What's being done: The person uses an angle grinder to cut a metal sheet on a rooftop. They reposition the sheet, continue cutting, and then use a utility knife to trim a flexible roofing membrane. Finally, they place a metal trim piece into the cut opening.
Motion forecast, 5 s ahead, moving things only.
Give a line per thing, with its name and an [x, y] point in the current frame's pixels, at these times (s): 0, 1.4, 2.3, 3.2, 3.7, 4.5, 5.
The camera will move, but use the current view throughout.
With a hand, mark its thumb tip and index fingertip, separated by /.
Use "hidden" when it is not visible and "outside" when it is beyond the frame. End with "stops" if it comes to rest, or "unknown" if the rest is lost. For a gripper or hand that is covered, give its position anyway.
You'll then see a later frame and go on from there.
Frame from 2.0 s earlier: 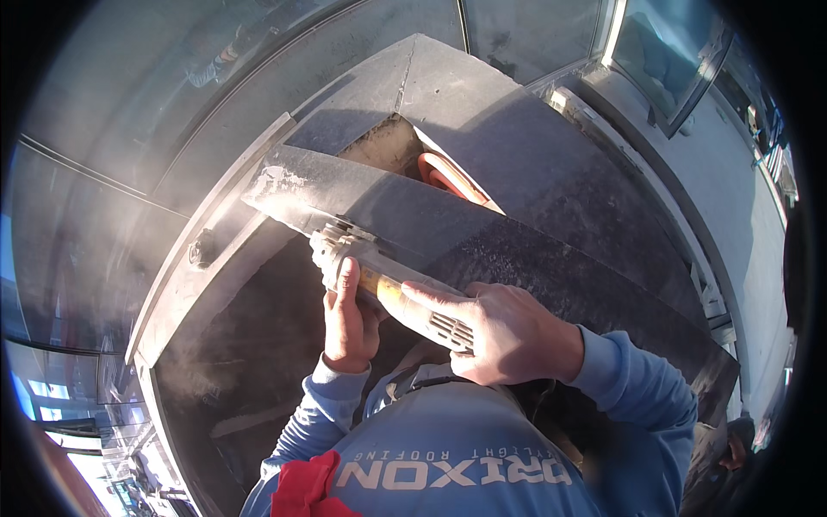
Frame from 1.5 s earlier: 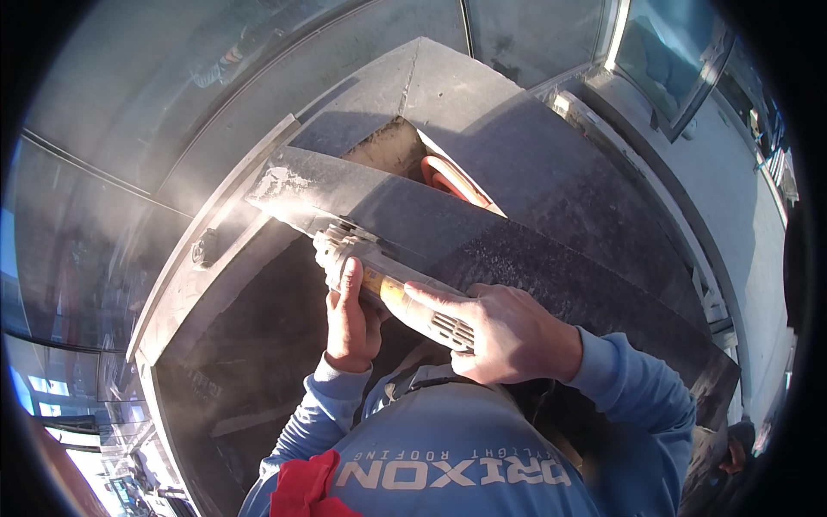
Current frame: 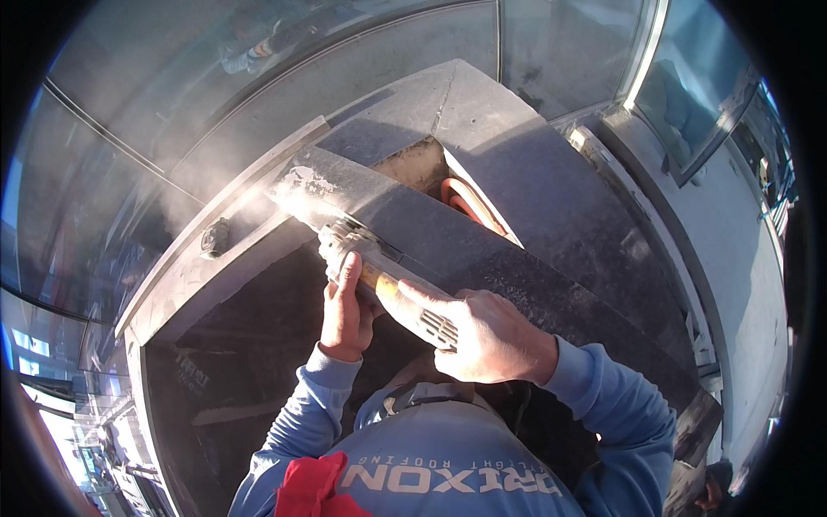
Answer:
angle grinder: [388, 286] [389, 285] [391, 281] [397, 275] stops
left hand: [350, 254]/[364, 247] [352, 254]/[366, 247] [362, 255]/[375, 249] [369, 256]/[382, 261] stops
right hand: [446, 347]/[411, 284] [444, 346]/[412, 280] [446, 352]/[418, 284] [456, 353]/[428, 285] [456, 357]/[431, 287] [461, 359]/[442, 288] [461, 357]/[439, 286]

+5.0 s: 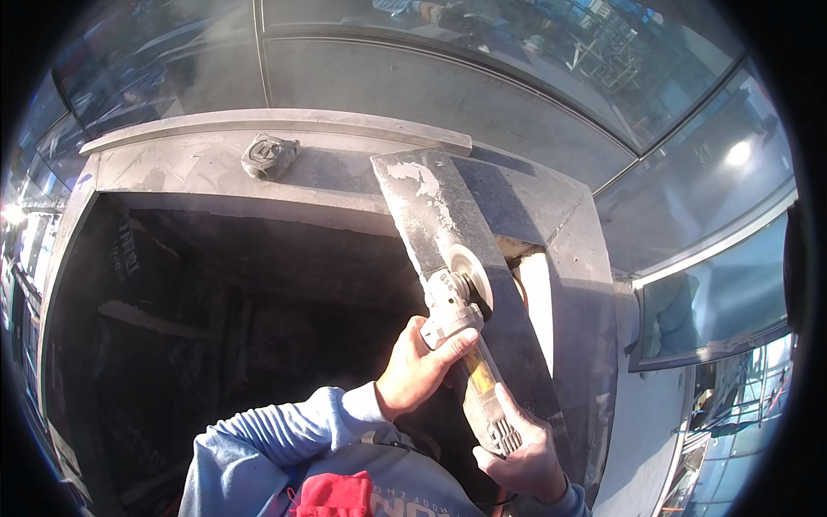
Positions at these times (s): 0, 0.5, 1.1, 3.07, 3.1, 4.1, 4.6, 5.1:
angle grinder: [473, 358] [474, 358] [473, 357] [521, 385] [520, 383] hidden hidden hidden
left hand: [473, 332]/[453, 330] [472, 328]/[452, 329] [470, 331]/[454, 324] [504, 339]/[509, 357] [502, 337]/[505, 357] outside [446, 501]/[436, 496] [411, 506]/[400, 500]
right hand: [481, 451]/[498, 387] [481, 451]/[498, 386] [481, 452]/[497, 385] [422, 428]/[501, 403] [417, 423]/[495, 404] outside unknown

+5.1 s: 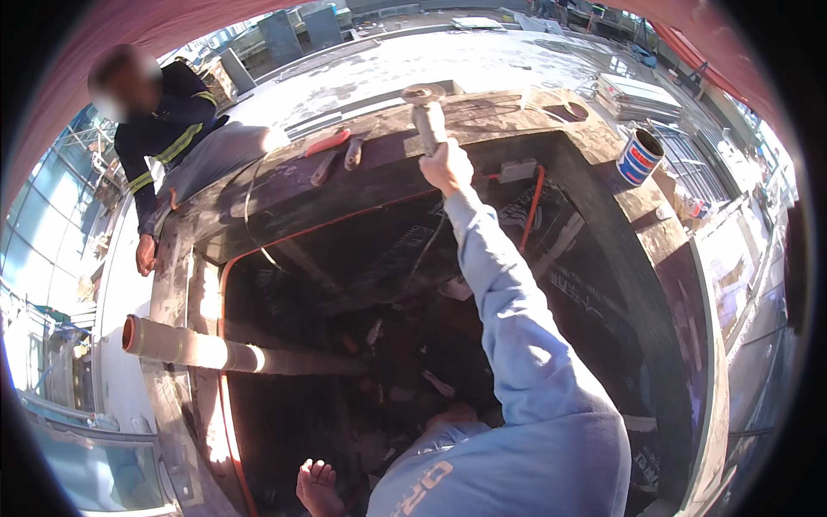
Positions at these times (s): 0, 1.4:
left hand: [298, 467]/[309, 461] [301, 443]/[309, 436]
right hand: [426, 158]/[444, 150] [495, 337]/[516, 322]

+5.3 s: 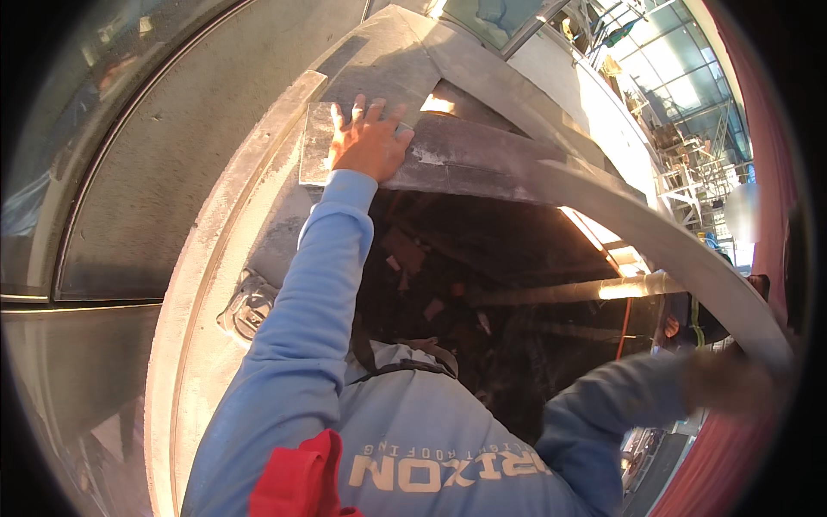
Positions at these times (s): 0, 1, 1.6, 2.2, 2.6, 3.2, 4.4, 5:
angle grinder: [620, 467] [620, 467] [620, 467] [620, 467] [620, 467] [620, 466] [610, 313] [520, 259]
long narrow gray offcut strip: [685, 258] outside outside hidden hidden hidden hidden hidden
left hand: [408, 132]/[398, 106] [580, 232]/[597, 209] [502, 421]/[520, 422] [535, 393]/[551, 386] [513, 360]/[523, 345] [546, 327]/[550, 320] [585, 374]/[571, 341] [509, 333]/[506, 324]

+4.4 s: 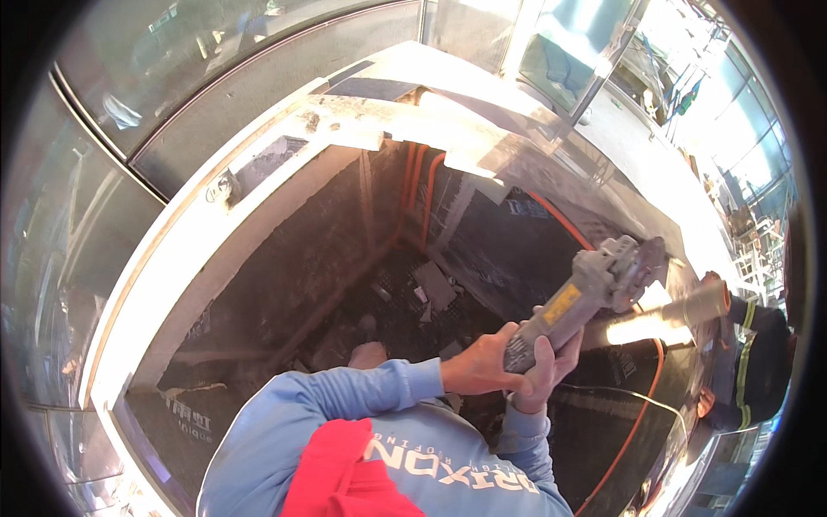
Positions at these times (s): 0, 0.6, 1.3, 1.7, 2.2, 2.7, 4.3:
angle grinder: [575, 301] [439, 207] [457, 197] [478, 180] [615, 363] outside [628, 506]
left hand: [531, 383]/[523, 340] [412, 280]/[422, 280] [439, 276]/[446, 259] [450, 264]/[441, 228] [512, 393]/[547, 370] outside outside
right hand: [545, 340]/[570, 303] [462, 196]/[433, 193] [493, 179]/[451, 186] [451, 187]/[460, 176] [588, 344]/[598, 338] outside outside/[641, 488]

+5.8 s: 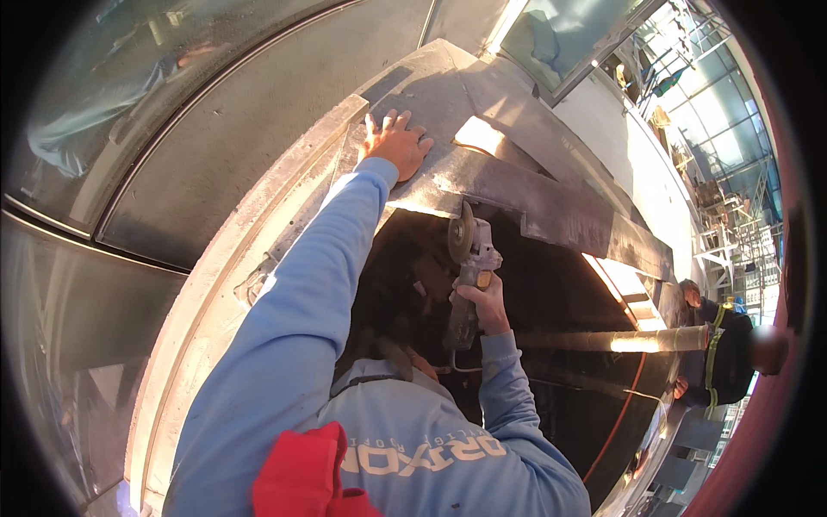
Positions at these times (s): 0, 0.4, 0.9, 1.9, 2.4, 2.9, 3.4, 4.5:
angle grinder: [470, 274] [472, 268] [470, 267] [470, 266] [476, 272] [467, 275] [461, 275] [493, 321]
right hand: [460, 287]/[462, 277] [461, 280]/[462, 270] [461, 280]/[460, 271] [457, 275]/[461, 265] [461, 288]/[465, 275] [449, 285]/[470, 271] [447, 277]/[459, 268] [488, 313]/[498, 308]

